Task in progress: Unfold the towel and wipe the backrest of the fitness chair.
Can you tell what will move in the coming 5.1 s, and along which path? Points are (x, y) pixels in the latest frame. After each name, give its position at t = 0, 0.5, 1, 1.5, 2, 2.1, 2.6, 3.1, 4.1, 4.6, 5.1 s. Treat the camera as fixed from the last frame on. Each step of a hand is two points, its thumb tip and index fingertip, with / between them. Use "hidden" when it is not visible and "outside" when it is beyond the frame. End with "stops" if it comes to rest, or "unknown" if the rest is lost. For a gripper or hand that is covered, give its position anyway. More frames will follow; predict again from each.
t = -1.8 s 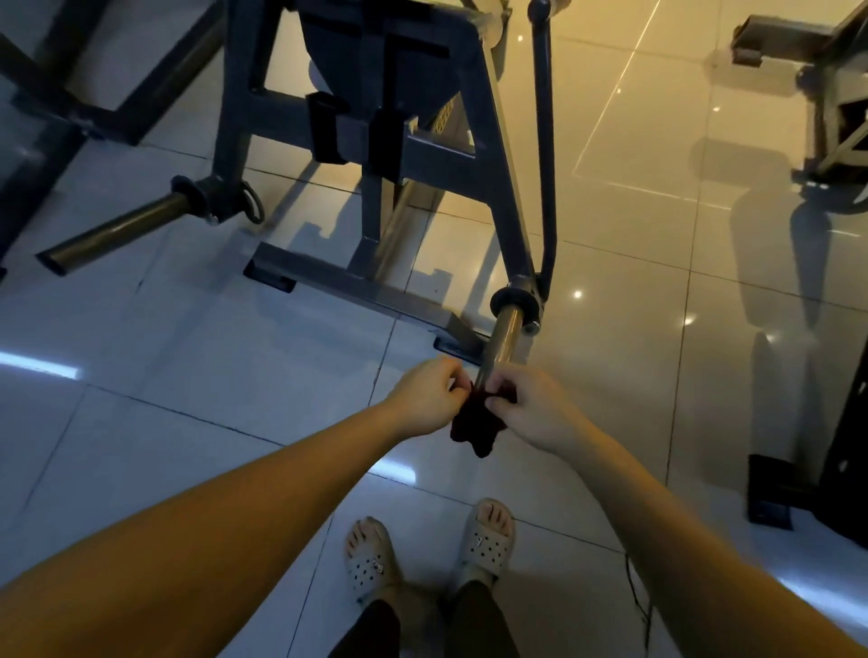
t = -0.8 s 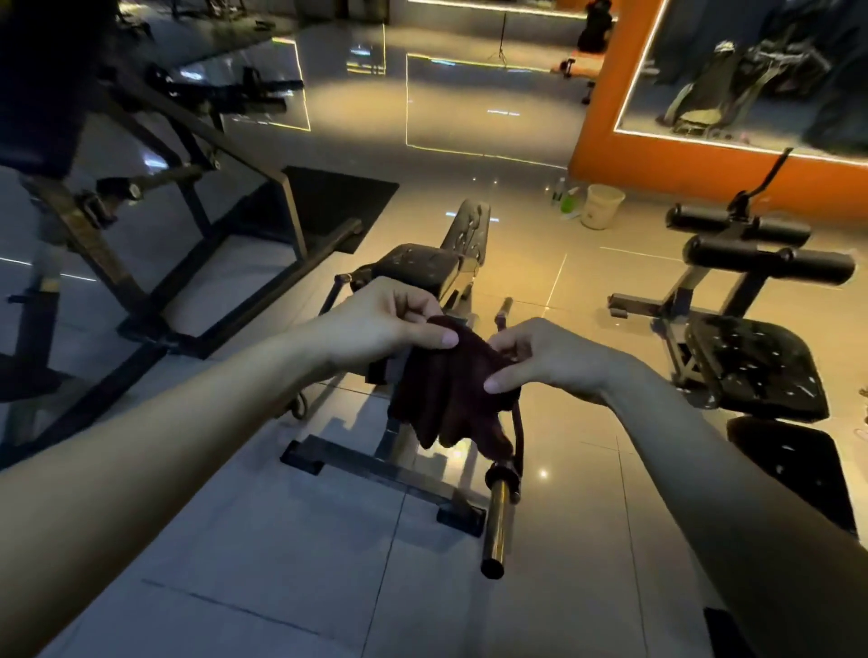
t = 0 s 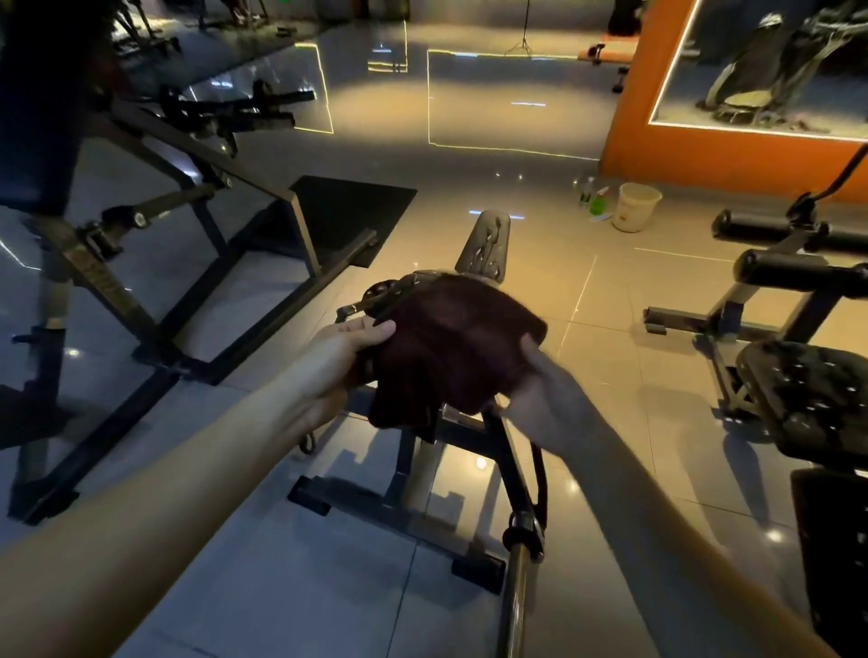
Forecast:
dark maroon towel: (448, 350) (399, 352) (400, 239) (438, 234) (453, 218) (452, 223) (434, 259) (449, 303) (464, 304) (471, 318) (457, 331)
left hand: (394, 332)/(402, 342) (376, 309)/(381, 310) (354, 208)/(357, 215) (401, 192)/(399, 207) (418, 169)/(417, 190) (421, 166)/(419, 188) (446, 196)/(441, 217) (411, 291)/(429, 325) (448, 311)/(451, 289) (454, 306)/(458, 309) (454, 314)/(450, 308)
right hand: (515, 337)/(489, 337) (450, 358)/(451, 350) (441, 255)/(446, 226) (493, 225)/(494, 233) (492, 216)/(508, 229) (498, 211)/(512, 225) (449, 250)/(445, 254) (467, 288)/(461, 286) (493, 308)/(493, 304) (495, 312)/(506, 306) (473, 320)/(481, 325)

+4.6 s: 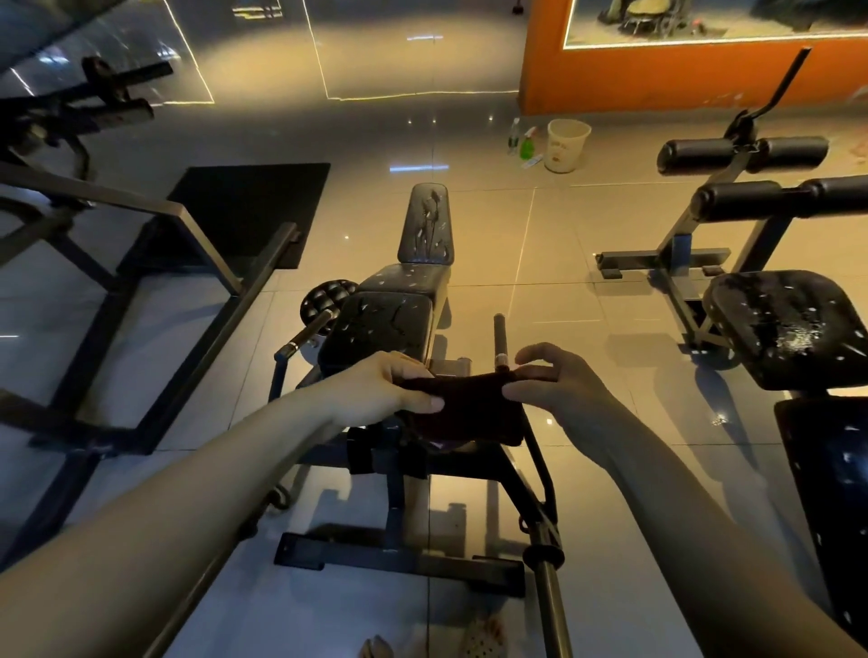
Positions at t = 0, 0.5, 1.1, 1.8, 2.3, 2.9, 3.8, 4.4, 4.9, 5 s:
dark maroon towel: (468, 408) (445, 407) (438, 369) (442, 345) (440, 316) (439, 348) (436, 357) (436, 369) (441, 331) (444, 318)
left hand: (442, 402)/(448, 403) (436, 386)/(428, 379) (429, 398)/(439, 381) (417, 364)/(390, 343) (418, 362)/(387, 353) (418, 362)/(385, 354) (417, 362)/(387, 352) (418, 365)/(383, 345) (414, 369)/(387, 352) (413, 369)/(387, 352)
right hand: (500, 396)/(505, 369) (459, 381)/(472, 387) (447, 366)/(448, 364) (434, 340)/(435, 339) (438, 311)/(439, 308) (433, 348)/(431, 341) (431, 354)/(429, 348) (430, 373)/(430, 366) (434, 332)/(435, 326) (438, 319)/(437, 313)

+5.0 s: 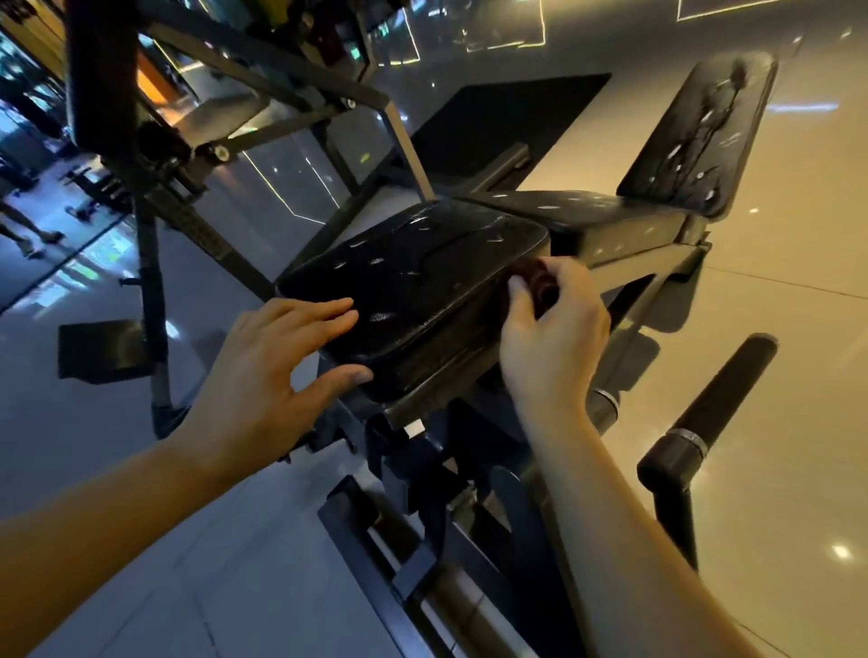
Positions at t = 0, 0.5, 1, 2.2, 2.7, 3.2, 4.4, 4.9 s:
dark maroon towel: (536, 284) (462, 357) (475, 354) (428, 420) (542, 263) (572, 262) (494, 298) (472, 316)
right hand: (517, 280)/(526, 267) (444, 351)/(449, 335) (457, 344)/(462, 328) (419, 395)/(415, 380) (533, 261)/(550, 244) (573, 249)/(598, 239) (471, 302)/(485, 313) (457, 311)/(469, 315)

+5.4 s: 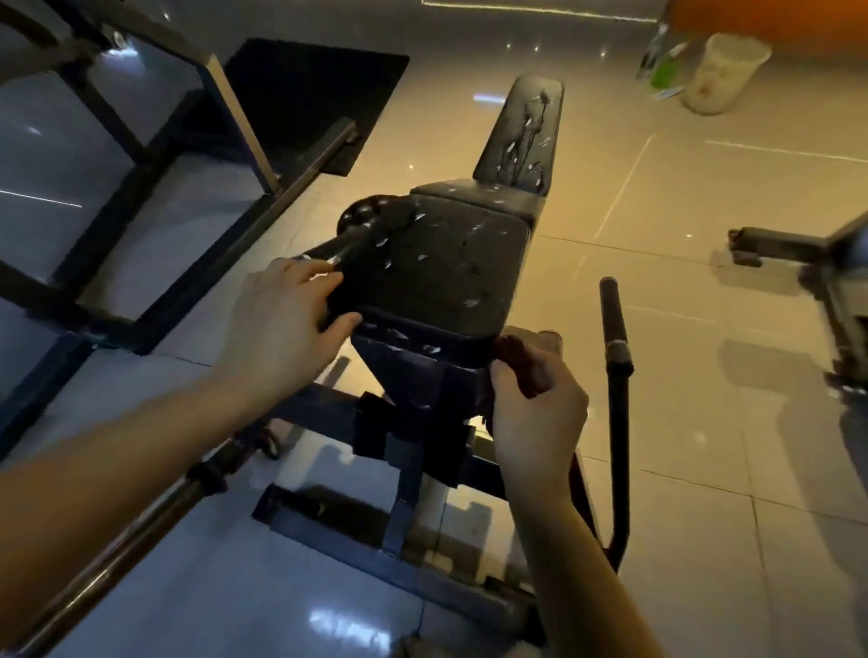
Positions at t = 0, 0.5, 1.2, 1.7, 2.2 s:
dark maroon towel: (514, 361) (505, 368) (359, 341) (403, 359) (443, 370)
left hand: (355, 314)/(337, 274) (344, 311)/(345, 280) (320, 306)/(349, 274) (347, 343)/(347, 273) (351, 331)/(343, 274)
right hand: (502, 357)/(510, 337) (488, 354)/(505, 345) (345, 329)/(363, 327) (390, 346)/(410, 342) (426, 355)/(450, 354)

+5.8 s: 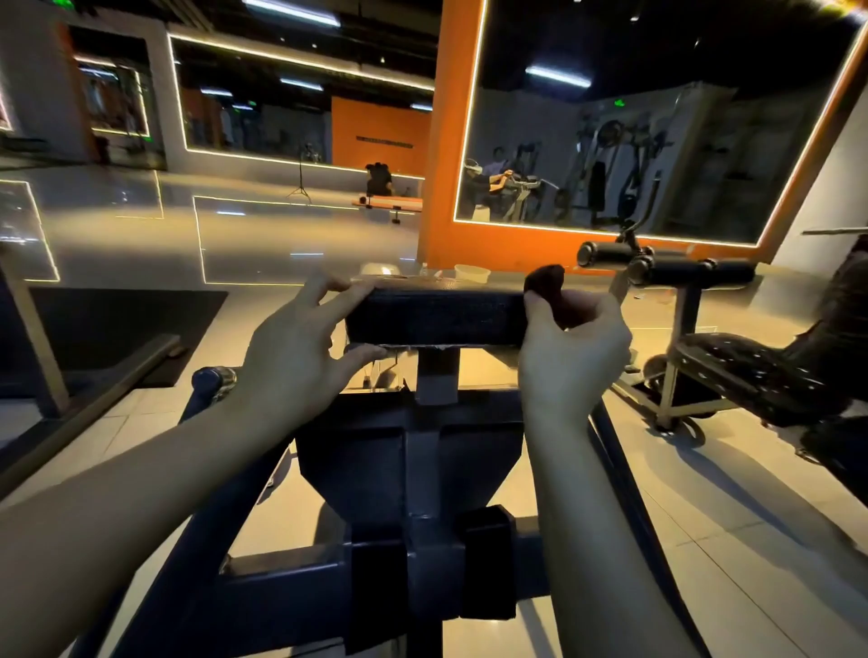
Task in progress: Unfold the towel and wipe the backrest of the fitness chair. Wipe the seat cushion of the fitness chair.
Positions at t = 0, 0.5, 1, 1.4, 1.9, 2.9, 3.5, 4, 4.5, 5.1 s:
dark maroon towel: (547, 289) (443, 293) (398, 285) (456, 300) (420, 284) outside outside (204, 113) (250, 190) (326, 305)
right hand: (526, 292)/(542, 290) (436, 301)/(457, 292) (387, 294)/(405, 283) (440, 304)/(461, 289) (405, 281)/(422, 278) outside outside (217, 101)/(236, 100) (260, 193)/(276, 181) (334, 297)/(345, 306)

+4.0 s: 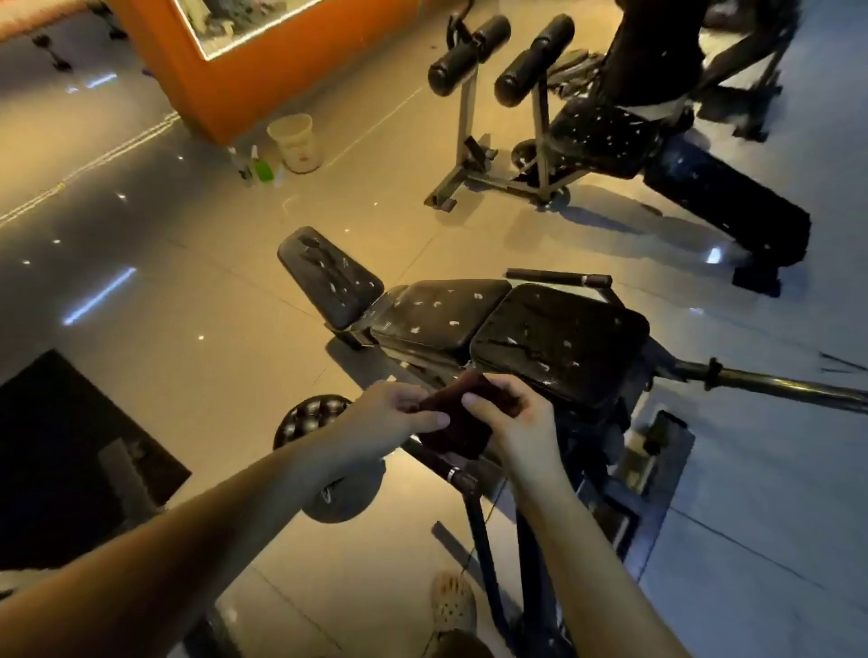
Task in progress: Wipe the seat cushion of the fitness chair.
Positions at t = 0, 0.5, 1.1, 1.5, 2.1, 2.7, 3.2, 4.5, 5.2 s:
dark maroon towel: (462, 412) (449, 397) (507, 399) (511, 398) (528, 405) (495, 393) (530, 408) (566, 420) (536, 404)
left hand: (449, 412)/(445, 418) (437, 360)/(433, 361) (469, 354)/(483, 342) (468, 347)/(482, 341) (471, 347)/(484, 339) (470, 350)/(482, 338) stops
right hand: (468, 399)/(470, 382) (464, 395)/(477, 382) (521, 396)/(542, 399) (515, 392)/(529, 392) (532, 398)/(544, 398) (500, 388)/(510, 383) (535, 398)/(548, 395) (571, 414)/(577, 411) (541, 396)/(546, 393)

